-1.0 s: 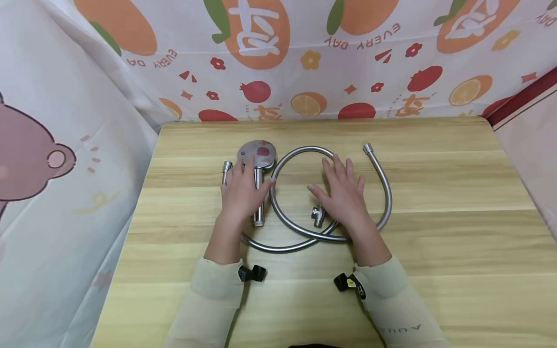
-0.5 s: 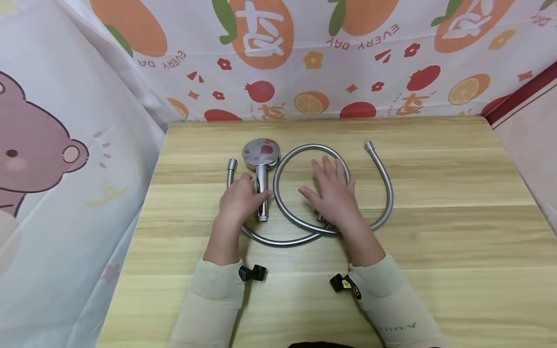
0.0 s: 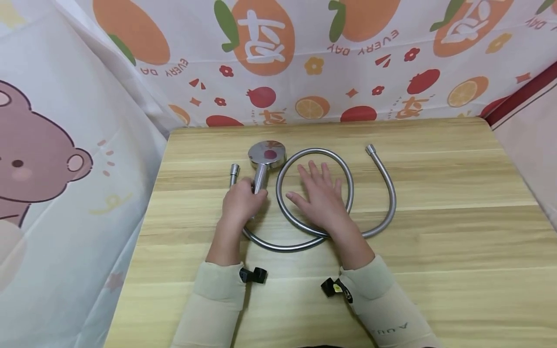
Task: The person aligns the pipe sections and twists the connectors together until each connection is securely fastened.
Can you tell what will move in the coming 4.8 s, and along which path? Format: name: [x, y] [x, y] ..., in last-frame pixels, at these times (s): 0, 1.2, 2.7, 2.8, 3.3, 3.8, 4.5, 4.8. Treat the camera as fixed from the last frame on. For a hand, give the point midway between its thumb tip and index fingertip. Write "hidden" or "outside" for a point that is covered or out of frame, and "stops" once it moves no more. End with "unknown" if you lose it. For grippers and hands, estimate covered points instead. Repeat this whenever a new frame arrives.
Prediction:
chrome handheld shower head: [265, 165] [215, 145] [213, 142] [212, 141] [204, 142] [199, 141] [200, 141] [204, 139]
flexible metal shower hose: [305, 229] [305, 229] [325, 209] [324, 208] [321, 203] [320, 197] stops
left hand: [244, 191] [209, 167] [212, 159] [210, 159] [210, 154] [201, 152] stops
right hand: [278, 179] [230, 182] [240, 188] [240, 188] [234, 189] [232, 184] [230, 188] [230, 188]

